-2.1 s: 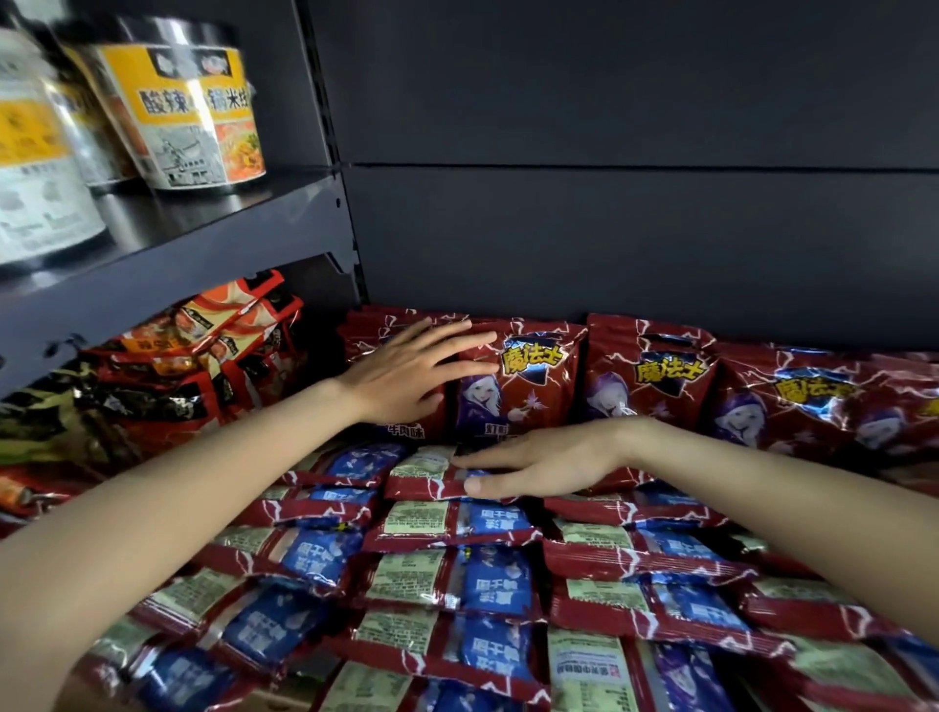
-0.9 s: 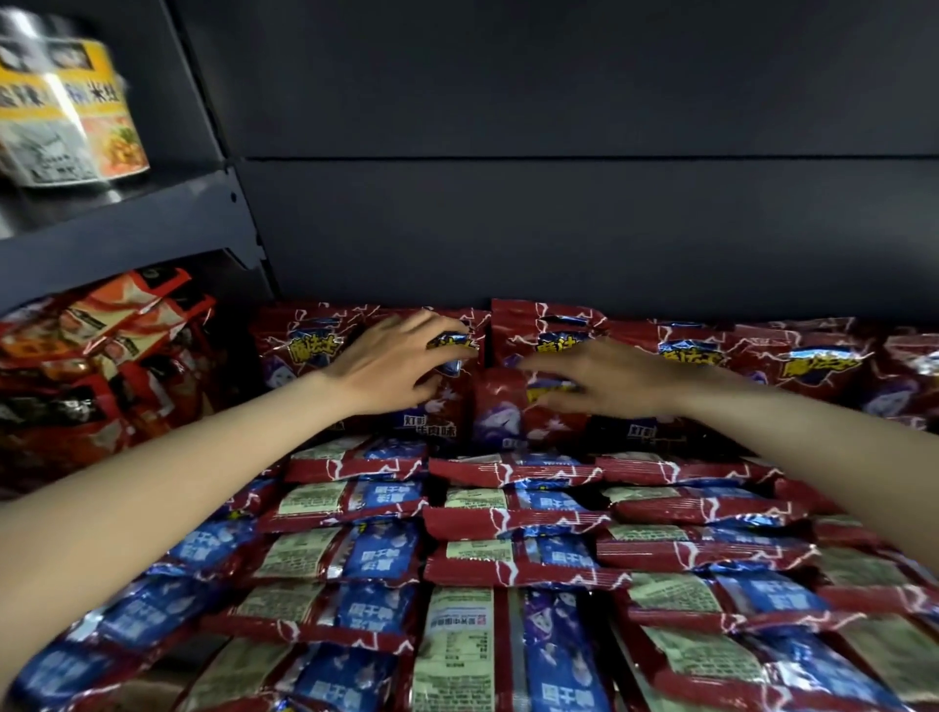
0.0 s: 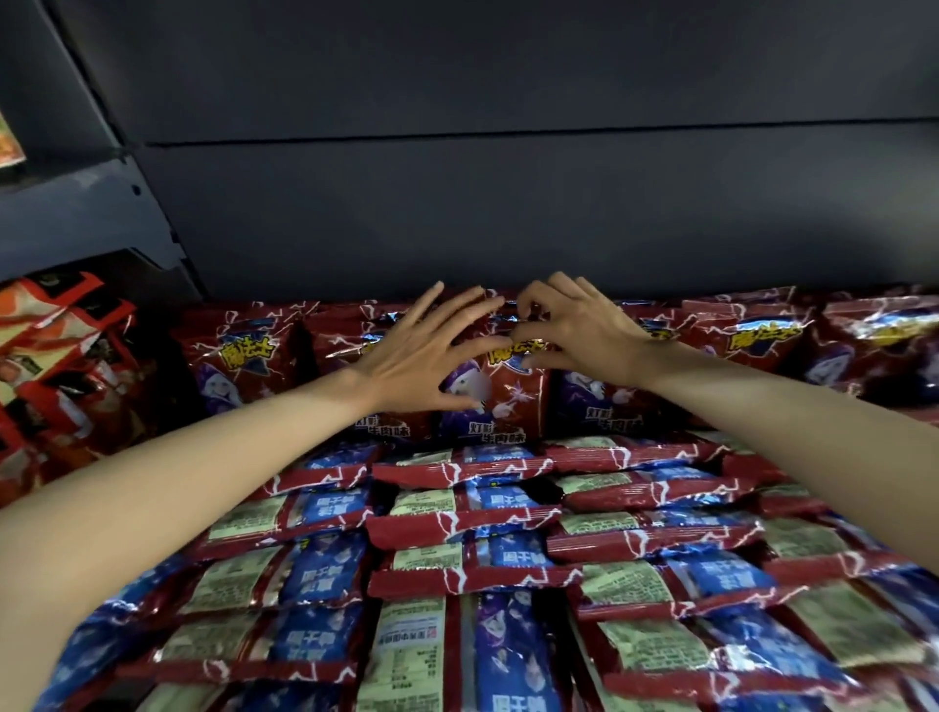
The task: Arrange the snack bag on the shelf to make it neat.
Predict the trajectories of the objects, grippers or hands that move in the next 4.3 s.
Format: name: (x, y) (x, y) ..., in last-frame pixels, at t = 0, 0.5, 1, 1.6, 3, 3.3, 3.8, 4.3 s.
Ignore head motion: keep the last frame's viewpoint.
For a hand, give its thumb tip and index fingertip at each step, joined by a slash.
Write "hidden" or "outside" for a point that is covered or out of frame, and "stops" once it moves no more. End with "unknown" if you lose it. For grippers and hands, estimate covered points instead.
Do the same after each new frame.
dark red snack bag: (496, 388) (510, 371) stops
dark red snack bag: (628, 454) (628, 454) (628, 410) (620, 388) (624, 375) stops
dark red snack bag: hidden (795, 428) (764, 385) (757, 354) (755, 366) (755, 366) (732, 373) (731, 375)
left hand: (481, 396)/(508, 325) (601, 425)/(596, 390) (644, 366)/(645, 356) (634, 399)/(668, 324) (657, 409)/(728, 371) (656, 410)/(732, 375) unknown
right hand: (530, 364)/(514, 340) (693, 436)/(660, 402) (773, 389)/(728, 351) (777, 321)/(769, 304) (817, 490)/(737, 443) (779, 391)/(752, 364) (753, 369)/(732, 314) (749, 370)/(723, 317)

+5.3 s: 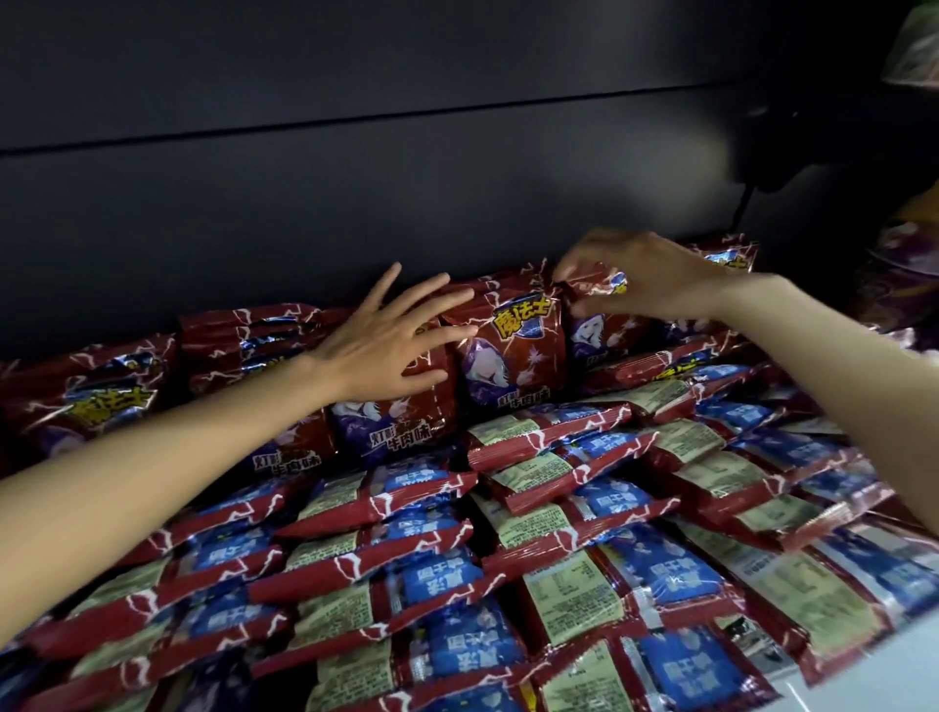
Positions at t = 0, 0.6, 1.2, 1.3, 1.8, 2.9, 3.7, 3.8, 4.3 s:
dark red snack bag: (656, 363) (622, 327) (634, 323) (634, 316) (634, 316) (634, 316) (634, 316) (634, 316) hidden
dark red snack bag: hidden (758, 346) (758, 346) (758, 346) (699, 315) (686, 322) (786, 296) (786, 296) hidden
dark red snack bag: (668, 393) (668, 393) (668, 393) (668, 393) (668, 393) (668, 393) (669, 392) (661, 393) (621, 341)
dark red snack bag: hidden (793, 364) (793, 364) (793, 364) (793, 364) (793, 364) (783, 359) (769, 348) (717, 337)
left hand: (447, 369)/(473, 320) (514, 358)/(551, 314) (602, 336)/(608, 311) (611, 334)/(610, 308) (653, 334)/(647, 289) (637, 369)/(696, 326) (734, 402)/(697, 350) (713, 405)/(690, 362) (633, 292)/(664, 265)
right hand: (570, 311)/(553, 277) (622, 277)/(616, 257) (711, 272)/(707, 265) (776, 293)/(757, 282) (743, 277)/(744, 270) (717, 345)/(689, 280) (844, 358)/(796, 346) (824, 335)/(783, 332) (745, 270)/(728, 253)

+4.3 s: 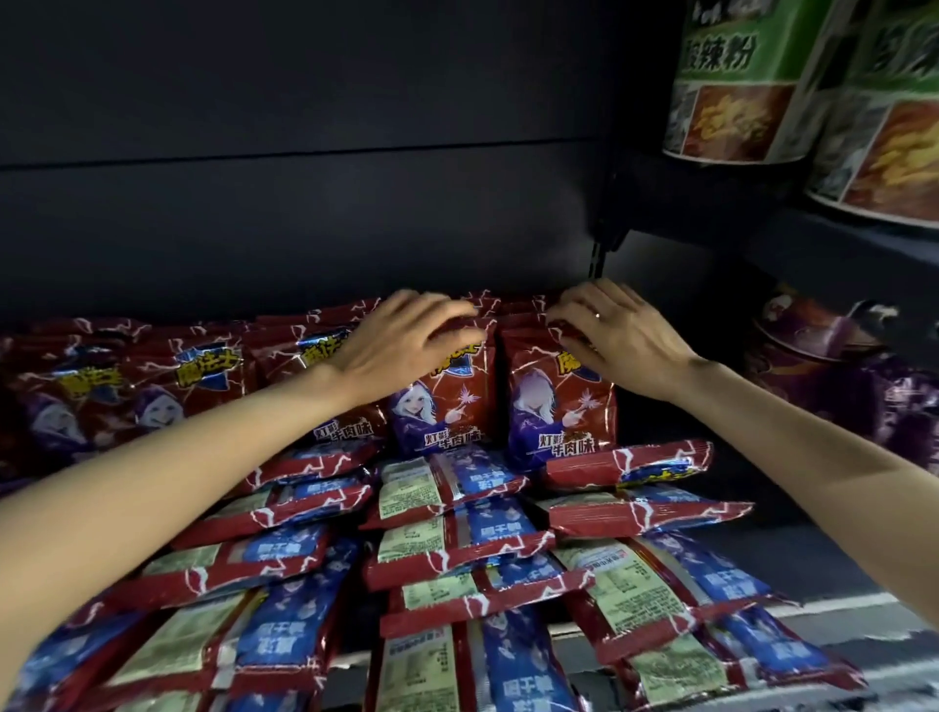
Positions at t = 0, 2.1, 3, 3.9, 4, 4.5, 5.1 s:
dark red snack bag: (560, 396) (560, 369) (560, 369) (560, 369) (560, 369) hidden hidden
dark red snack bag: hidden (116, 504) (204, 430) stops
dark red snack bag: hidden (279, 471) (309, 412) (311, 408) (296, 411) hidden hidden
left hand: (445, 342)/(475, 318) (97, 485)/(129, 458) (210, 406)/(213, 329) (202, 476)/(257, 388) (193, 453)/(247, 395) outside outside
right hand: (562, 331)/(553, 312) (252, 474)/(244, 427) (323, 365)/(266, 330) (313, 435)/(285, 339) (274, 419)/(268, 352) outside (13, 440)/outside

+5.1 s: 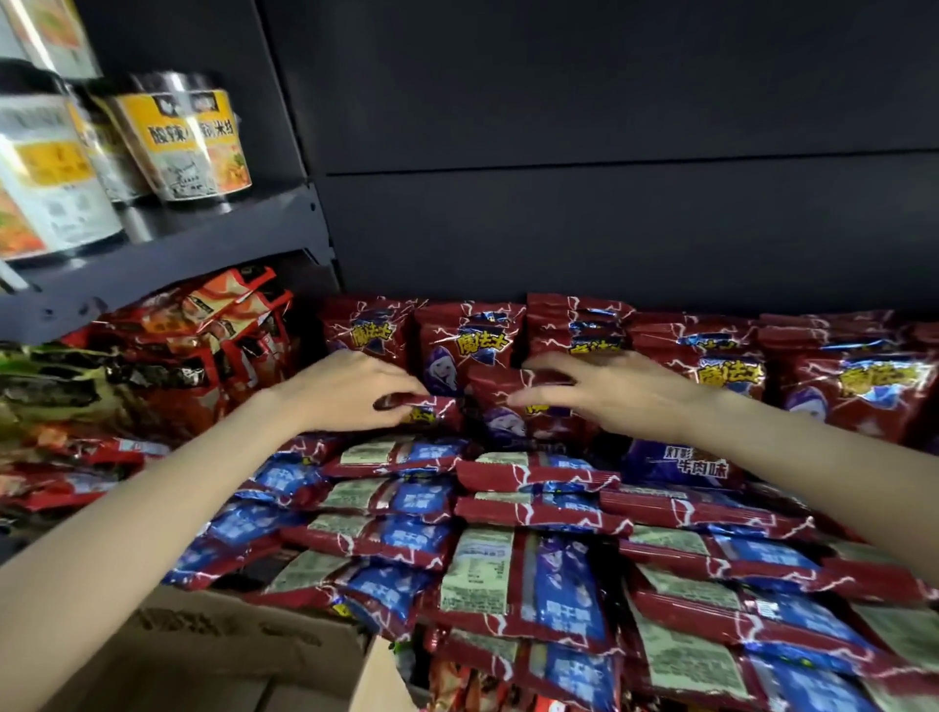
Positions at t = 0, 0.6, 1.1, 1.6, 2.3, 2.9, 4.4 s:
dark red snack bag: (403, 413) (463, 385) (469, 382) (450, 369) stops
dark red snack bag: (528, 407) (564, 396) (567, 396) stops
dark red snack bag: hidden hidden hidden (278, 441) (352, 376) (377, 372) (350, 370)
dark red snack bag: (279, 479) (279, 479) (279, 479) (279, 479) (279, 479) (279, 479) (292, 437)
left hand: (417, 404)/(429, 390) (475, 348)/(491, 319) (483, 404)/(498, 313) (359, 411)/(372, 392) (374, 319)/(370, 316) (380, 404)/(387, 309) (277, 456)/(321, 419)
right hand: (577, 394)/(508, 387) (594, 369)/(548, 357) (601, 425)/(549, 360) (434, 409)/(425, 394) (479, 408)/(444, 364) (471, 407)/(423, 344) (398, 464)/(363, 418)

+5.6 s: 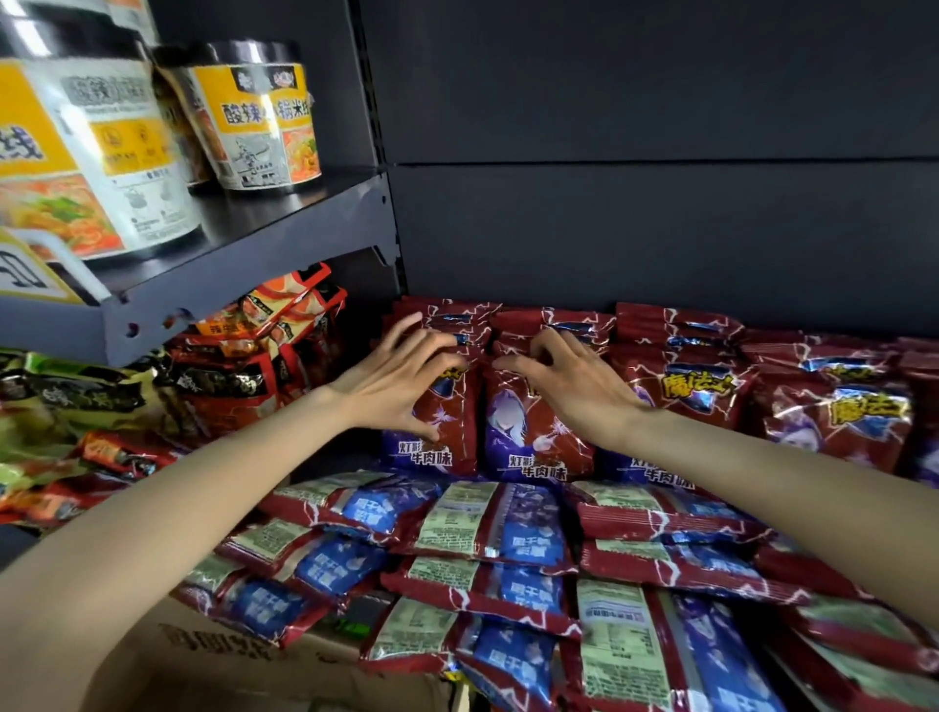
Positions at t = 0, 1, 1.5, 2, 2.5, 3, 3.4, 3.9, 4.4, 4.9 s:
dark red snack bag: (433, 415) (425, 397) (425, 397) (425, 397) (425, 397) (425, 397) (425, 397) (425, 397) hidden hidden
dark red snack bag: (668, 512) (655, 508) (662, 467) (666, 438) (663, 443) (670, 438) (690, 427) stops
dark red snack bag: hidden (881, 572) (843, 507) (835, 474) (830, 478) (819, 463) (846, 467) stops
left hand: (437, 444)/(453, 360) (695, 527)/(681, 475) (697, 427)/(683, 409) (695, 393)/(699, 359) (664, 503)/(706, 385) (683, 502)/(702, 378) (775, 409)/(751, 390) outside outside outside
right hand: (558, 380)/(494, 348) (906, 574)/(883, 546) (875, 496)/(810, 468) (857, 447)/(794, 402) (842, 474)/(784, 410) (827, 510)/(776, 400) outside outside outside outside

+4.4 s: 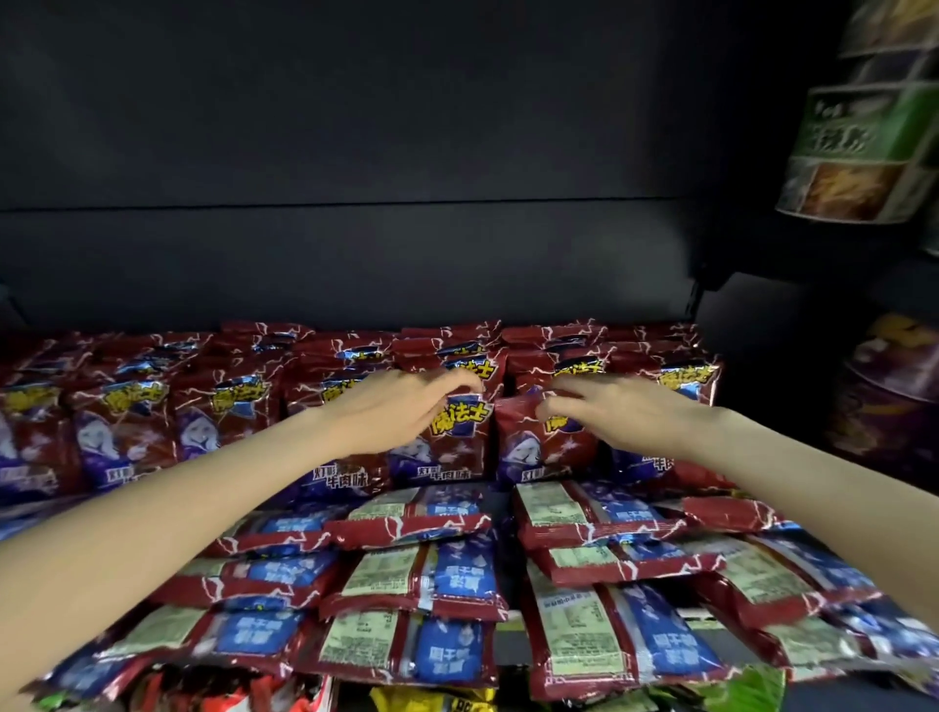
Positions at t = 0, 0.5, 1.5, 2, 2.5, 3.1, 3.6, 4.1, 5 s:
dark red snack bag: (443, 433) (462, 432) (458, 427) stops
dark red snack bag: (550, 436) (567, 428) (558, 424) stops
dark red snack bag: (693, 476) (693, 476) (693, 476) (693, 476) (693, 476) (693, 476) (703, 449) (682, 431) (678, 430)
left hand: (447, 394)/(476, 373) (467, 430)/(492, 391) (445, 458)/(474, 364) (455, 452)/(493, 370) (395, 448)/(426, 367) (465, 384)/(483, 370) (568, 434)/(595, 356) (564, 418)/(591, 357) (543, 471)/(587, 361)
right hand: (578, 418)/(537, 409) (592, 420)/(555, 413) (591, 447)/(540, 390) (567, 420)/(522, 381) (543, 426)/(515, 382) (652, 401)/(621, 381) (721, 432)/(704, 417) (678, 467)/(633, 377) (674, 465)/(627, 368)

